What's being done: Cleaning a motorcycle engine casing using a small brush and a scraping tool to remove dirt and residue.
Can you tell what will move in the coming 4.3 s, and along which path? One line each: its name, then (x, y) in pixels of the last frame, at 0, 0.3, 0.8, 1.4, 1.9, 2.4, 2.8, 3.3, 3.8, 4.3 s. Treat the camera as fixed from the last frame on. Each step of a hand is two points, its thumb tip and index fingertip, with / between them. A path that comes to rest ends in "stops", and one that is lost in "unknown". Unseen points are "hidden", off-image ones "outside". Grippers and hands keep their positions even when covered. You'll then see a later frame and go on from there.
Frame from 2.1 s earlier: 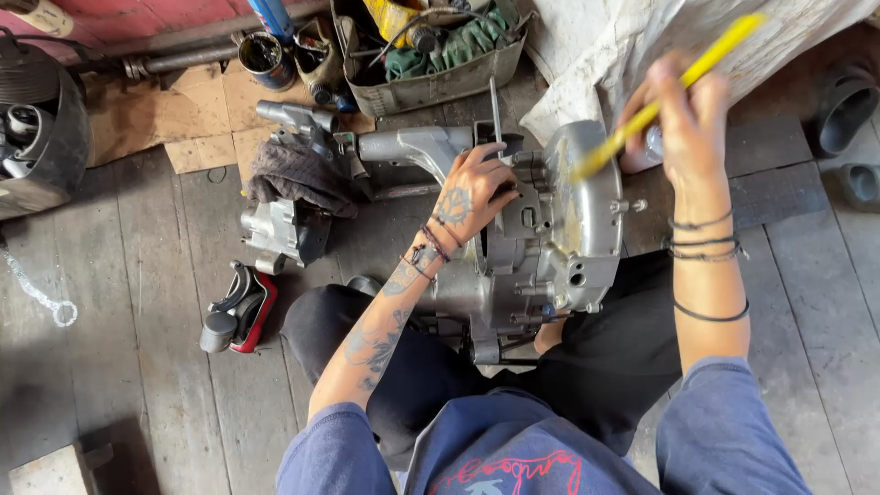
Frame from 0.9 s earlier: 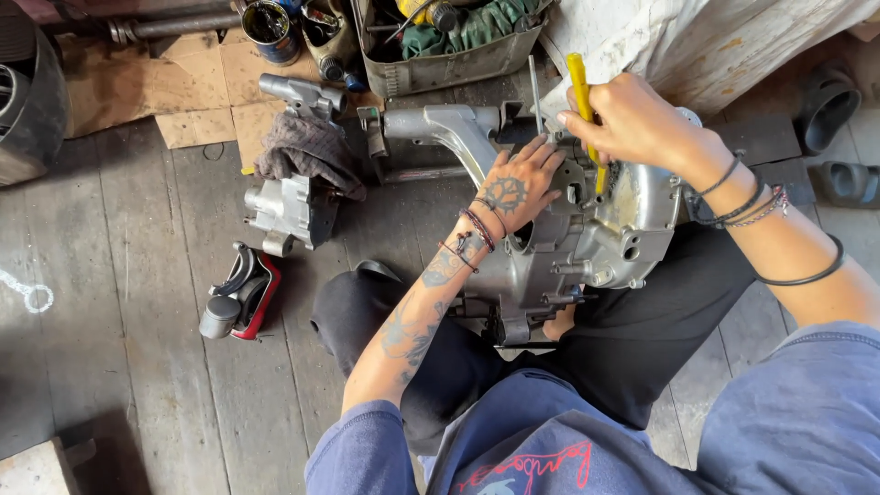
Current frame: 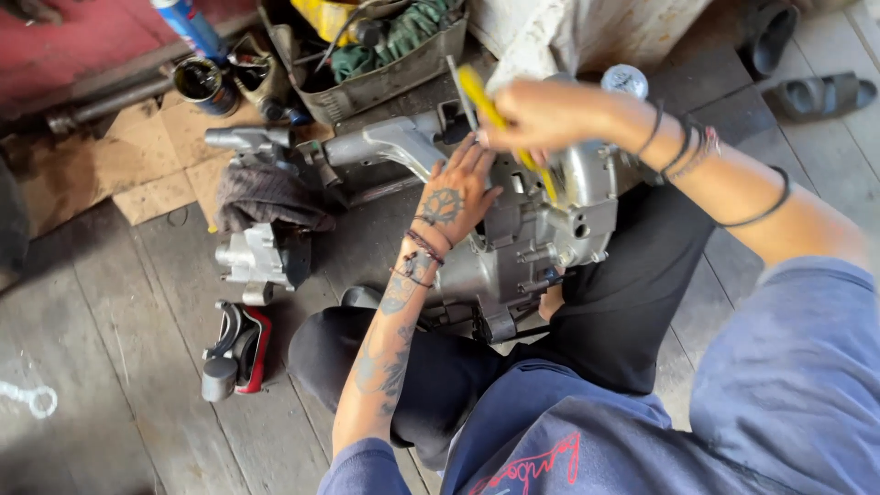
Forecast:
yellow-handled small brush: (506, 133) (502, 138) (495, 112) (502, 90) (517, 72) (506, 78) (569, 31) (625, 40) (611, 41) (637, 58)
left hand: (493, 192)/(491, 145) (489, 192)/(489, 144) (488, 195)/(491, 147) (494, 196)/(495, 149) (497, 197)/(497, 151) (498, 194)/(499, 148) (503, 193)/(498, 152) (538, 191)/(526, 130) (561, 201)/(552, 129) (536, 153)/(517, 93)
right hand: (486, 141)/(520, 151) (482, 145)/(500, 149) (482, 123)/(511, 125) (490, 93)/(502, 100) (501, 55)/(511, 63) (488, 79)/(524, 98) (545, 23)/(547, 35) (608, 31)/(621, 33) (591, 37)/(603, 37) (617, 46)/(636, 50)

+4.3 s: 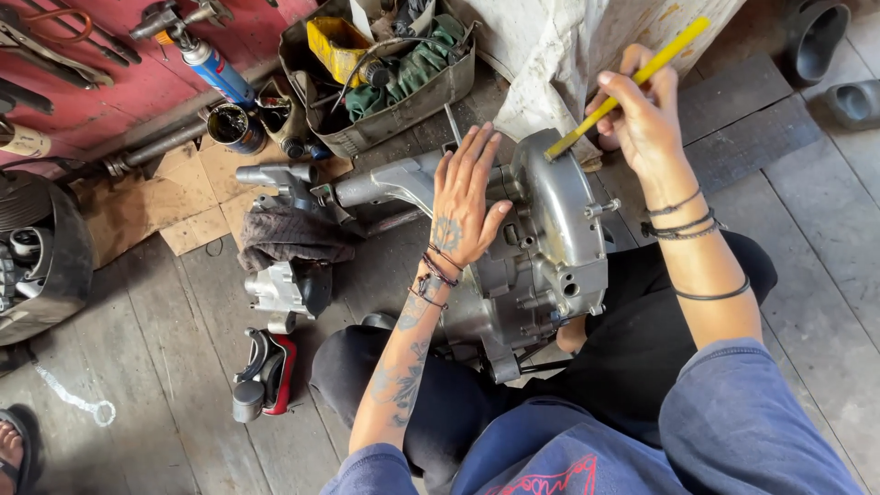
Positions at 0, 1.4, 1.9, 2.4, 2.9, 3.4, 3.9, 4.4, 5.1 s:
yellow-handled small brush: (627, 88) (670, 122) (654, 147) (652, 156) (706, 180) (748, 209) (725, 222) (730, 234) (724, 242)
left hand: (517, 198)/(497, 136) (518, 202)/(520, 158) stops
right hand: (605, 77)/(626, 80) (653, 104)/(660, 113) (656, 108)/(661, 115) (681, 112)/(669, 119) (734, 155)/(738, 140) (750, 197)/(751, 203) (726, 211)/(725, 209) (722, 220)/(726, 225) (714, 228)/(718, 231)

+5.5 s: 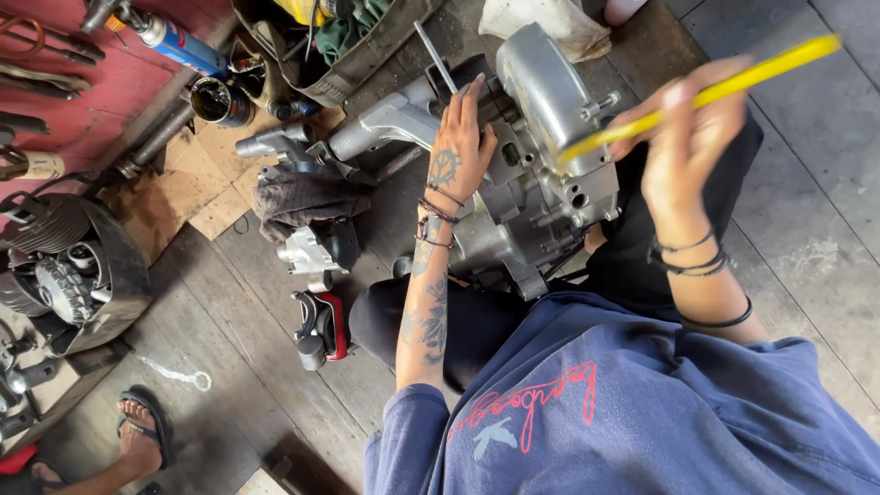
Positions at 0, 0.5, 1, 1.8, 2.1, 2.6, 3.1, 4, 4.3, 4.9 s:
yellow-handled small brush: (697, 100) (716, 91) (677, 117) (687, 112) (696, 123) (621, 83) (532, 55) (510, 56) (510, 60) (527, 28)
right hand: (686, 82)/(690, 86) (706, 75)/(711, 78) (660, 103)/(669, 109) (677, 94)/(679, 104) (685, 106)/(686, 105) (608, 72)/(628, 63) (503, 36)/(511, 34) (503, 75)/(507, 72) (489, 72)/(503, 60) (503, 30)/(520, 18)

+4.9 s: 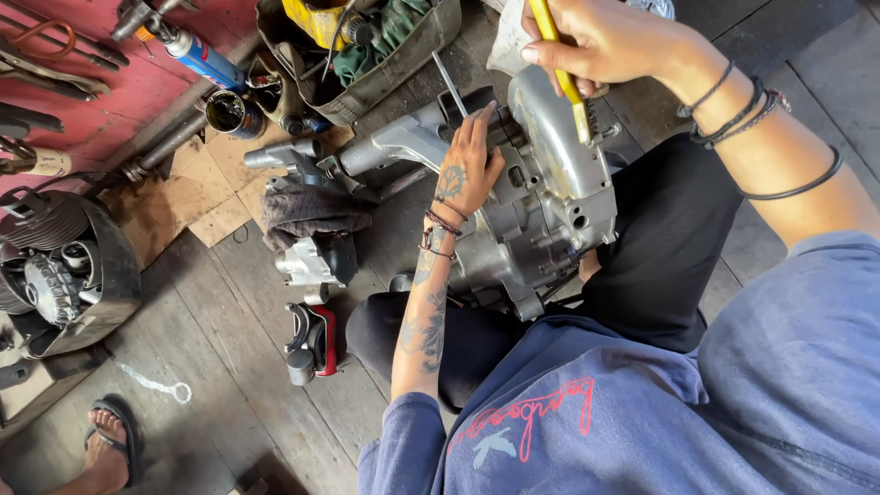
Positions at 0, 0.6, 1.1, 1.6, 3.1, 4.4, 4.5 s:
yellow-handled small brush: (558, 58) (569, 64) (594, 49) (587, 34) outside (486, 81) (489, 106)
left hand: (492, 154)/(492, 103) (494, 154)/(494, 103) (496, 153)/(493, 102) (499, 156)/(501, 111) (496, 154)/(496, 109) (498, 108)/(477, 24) (513, 113)/(494, 75)
right hand: (535, 57)/(553, 48) (539, 35)/(552, 44) (572, 9)/(582, 46) outside/(582, 11) outside (578, 6)/outside (574, 22)/(559, 9)

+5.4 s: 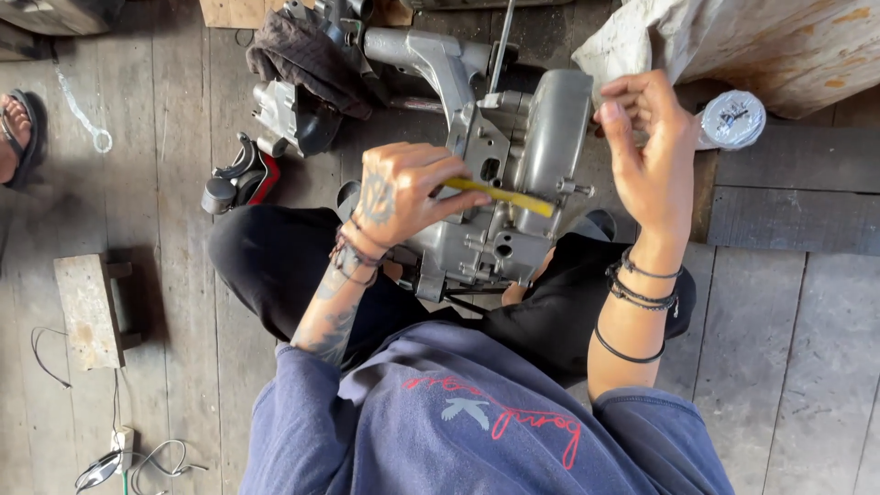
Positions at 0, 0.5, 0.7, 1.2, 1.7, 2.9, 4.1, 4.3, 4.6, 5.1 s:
yellow-handled small brush: (492, 194) (473, 204) (476, 245) (486, 213) (488, 208) (492, 199) (501, 180) (488, 226) (497, 184) (489, 218)
left hand: (491, 193)/(463, 182) (464, 212)/(482, 172) (473, 250)/(493, 196) (492, 208)/(507, 158) (493, 201)/(504, 146) (495, 194)/(503, 139) (504, 169)/(510, 115) (493, 223)/(501, 164) (504, 173)/(512, 119) (491, 211)/(505, 165)
right hand: (602, 106)/(607, 94) (580, 112)/(588, 99) (578, 112)/(587, 99) (571, 121)/(582, 92) (569, 112)/(579, 90) (567, 110)/(573, 86) (576, 103)/(581, 75) (572, 105)/(579, 79) (571, 103)/(578, 76) (564, 103)/(573, 80)

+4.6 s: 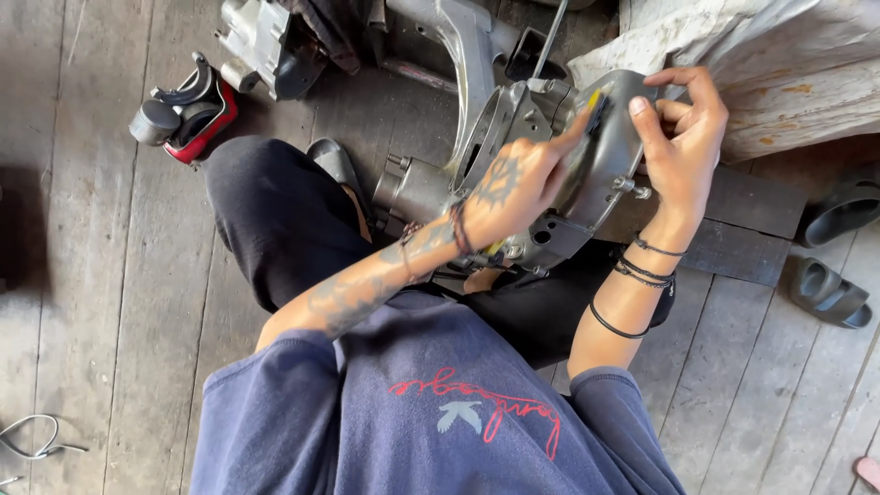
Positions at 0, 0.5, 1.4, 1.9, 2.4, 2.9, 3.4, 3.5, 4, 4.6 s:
yellow-handled small brush: (547, 170) (533, 203) (529, 210) (533, 192) (538, 191) (536, 190) (537, 182) (527, 193) (520, 203) (544, 159)
left hand: (557, 161)/(585, 108) (538, 196)/(564, 153) (540, 198)/(561, 155) (548, 176)/(562, 171) (549, 178)/(567, 155) (542, 180)/(564, 146) (547, 172)/(572, 133) (538, 183)/(562, 144) (534, 189)/(554, 151) (559, 152)/(577, 119)
right hand: (638, 108)/(653, 83) (632, 106)/(648, 86) (634, 110)/(649, 86) (632, 104)/(648, 82) (631, 101)/(647, 80) (632, 101)/(647, 78) (631, 104)/(648, 82) (631, 106)/(645, 85) (629, 105)/(643, 81) (653, 86)/(648, 75)

